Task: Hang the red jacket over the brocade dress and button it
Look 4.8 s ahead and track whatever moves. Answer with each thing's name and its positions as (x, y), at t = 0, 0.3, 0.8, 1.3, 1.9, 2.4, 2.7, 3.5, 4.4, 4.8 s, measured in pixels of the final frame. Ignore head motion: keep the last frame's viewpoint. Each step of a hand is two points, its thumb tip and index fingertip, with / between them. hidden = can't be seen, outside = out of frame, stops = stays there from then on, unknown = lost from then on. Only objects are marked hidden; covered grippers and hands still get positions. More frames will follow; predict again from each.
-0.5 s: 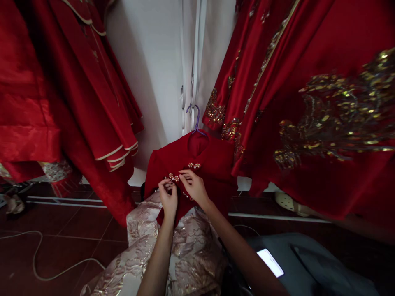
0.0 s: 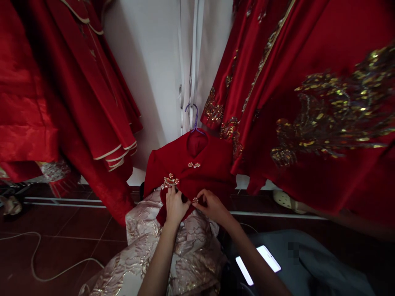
left hand: (189, 201)/(186, 189) (188, 199)/(188, 191) (186, 199)/(186, 197) (186, 199)/(185, 196) (185, 199)/(186, 198) (176, 197)/(173, 191) (184, 201)/(184, 198) (188, 199)/(185, 200) (172, 177)/(174, 177) (175, 179)/(173, 178)
right hand: (197, 204)/(199, 199) (200, 196)/(204, 196) (196, 190)/(201, 189) (189, 194)/(192, 193) (189, 195)/(191, 192) (190, 203)/(195, 190) (191, 200)/(195, 194) (192, 199)/(191, 195) stops

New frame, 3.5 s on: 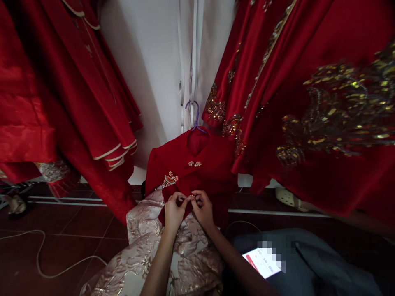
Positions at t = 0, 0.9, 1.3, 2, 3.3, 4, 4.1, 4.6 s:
red jacket with floral clasps: (191, 173) (192, 174) (192, 173) (193, 173) (194, 175) (195, 177) (197, 176) (174, 166)
left hand: (189, 199)/(186, 199) (173, 177)/(174, 176) (175, 178)/(174, 177) (193, 169)/(192, 168) (198, 166)/(197, 164) (196, 166)/(195, 165) (189, 162)/(190, 157) (154, 145)/(158, 144)
right hand: (193, 199)/(192, 195) (194, 200)/(192, 196) (194, 200)/(192, 197) (197, 202)/(197, 202) (199, 201)/(202, 208) (207, 169)/(202, 167) (202, 154)/(196, 148) unknown

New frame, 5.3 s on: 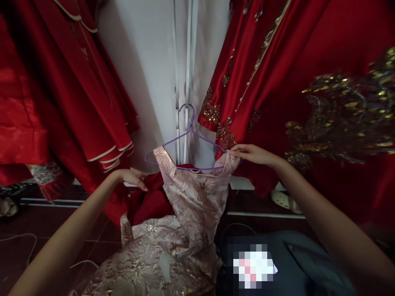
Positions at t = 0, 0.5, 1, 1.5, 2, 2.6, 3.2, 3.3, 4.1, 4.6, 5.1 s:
red jacket with floral clasps: (153, 201) (151, 201) (151, 201) (151, 201) (151, 201) (151, 201) (151, 201) (151, 201) (152, 203) (169, 198) (164, 195)
pale pink brocade dress: (177, 230) (177, 231) (176, 233) (178, 233) (177, 230) (182, 233) (179, 232) (179, 232) (181, 234) (183, 238) (181, 240)
left hand: (147, 181)/(148, 175) (156, 152)/(156, 155) (159, 180)/(156, 184) (194, 179)/(193, 181) (192, 179)/(192, 182) (199, 182)/(200, 187) (151, 168)/(151, 167) (151, 166)/(152, 165) (143, 190)/(144, 191) (172, 137)/(170, 143) (159, 150)/(156, 153)
right hand: (232, 154)/(227, 156) (232, 152)/(229, 152) (231, 184)/(230, 187) (243, 153)/(240, 154) (251, 154)/(248, 154) (231, 146)/(228, 147) (231, 143)/(231, 145) (232, 143)/(232, 145) (229, 146)/(230, 149) (229, 151)/(232, 154) (226, 148)/(239, 154)

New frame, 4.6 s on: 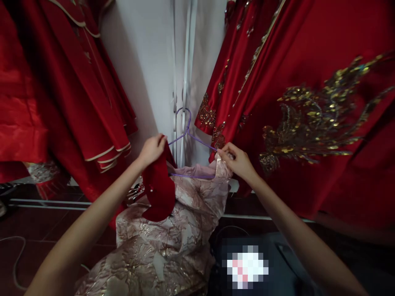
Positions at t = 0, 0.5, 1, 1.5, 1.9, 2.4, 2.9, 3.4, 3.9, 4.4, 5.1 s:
red jacket with floral clasps: (159, 185) (155, 186) (161, 182) (157, 180) (161, 178) (162, 172) (170, 177) (174, 174) (185, 170) (186, 168) (183, 170)
pale pink brocade dress: (173, 230) (172, 230) (164, 249) stops
left hand: (167, 138)/(166, 144) (155, 150)/(152, 153) (170, 142)/(171, 148) (161, 144)/(163, 150) (161, 142)/(162, 149) (162, 143)/(165, 149) (168, 152)/(169, 154) (170, 153)/(171, 155) (179, 172)/(181, 169) (178, 174)/(175, 169) (178, 177)/(180, 176)
right hand: (220, 152)/(223, 156) (216, 150)/(228, 155) (203, 154)/(209, 161) (183, 164)/(181, 167) (196, 146)/(195, 141) (244, 157)/(238, 152) (225, 152)/(224, 154) (208, 141)/(210, 147) (190, 173)/(191, 171) (186, 175)/(185, 167) (185, 175)/(185, 171)

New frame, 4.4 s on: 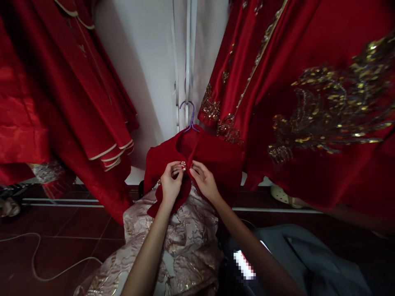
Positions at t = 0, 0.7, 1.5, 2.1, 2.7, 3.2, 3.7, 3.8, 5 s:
left hand: (183, 171)/(179, 165) (183, 174)/(185, 173) (188, 175)/(189, 175) (190, 173)/(192, 172) (191, 171)/(195, 169) (167, 182)/(165, 182) (170, 182)/(167, 175) (168, 182)/(165, 175) (167, 182)/(166, 178)
right hand: (191, 171)/(189, 163) (190, 171)/(190, 167) (191, 172)/(190, 165) (192, 176)/(194, 162) (204, 193)/(202, 188) (207, 206)/(211, 198) (178, 172)/(181, 164) (171, 175)/(173, 169) (171, 178)/(168, 177)

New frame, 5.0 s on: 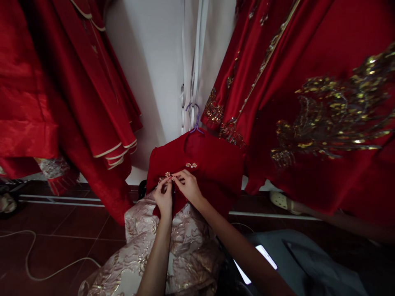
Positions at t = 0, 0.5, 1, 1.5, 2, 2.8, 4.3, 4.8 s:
left hand: (171, 182)/(170, 178) (174, 188)/(168, 184) (176, 194)/(171, 190) (176, 193)/(173, 187) (178, 194)/(176, 188) (174, 194)/(170, 189) (170, 178)/(170, 177) (171, 181)/(171, 178)
right hand: (175, 178)/(172, 177) (182, 179)/(180, 177) (192, 208)/(195, 205) (180, 189)/(182, 189) (182, 191)/(184, 187) (187, 192)/(189, 191) (186, 194)/(187, 191) (185, 195)/(186, 191)

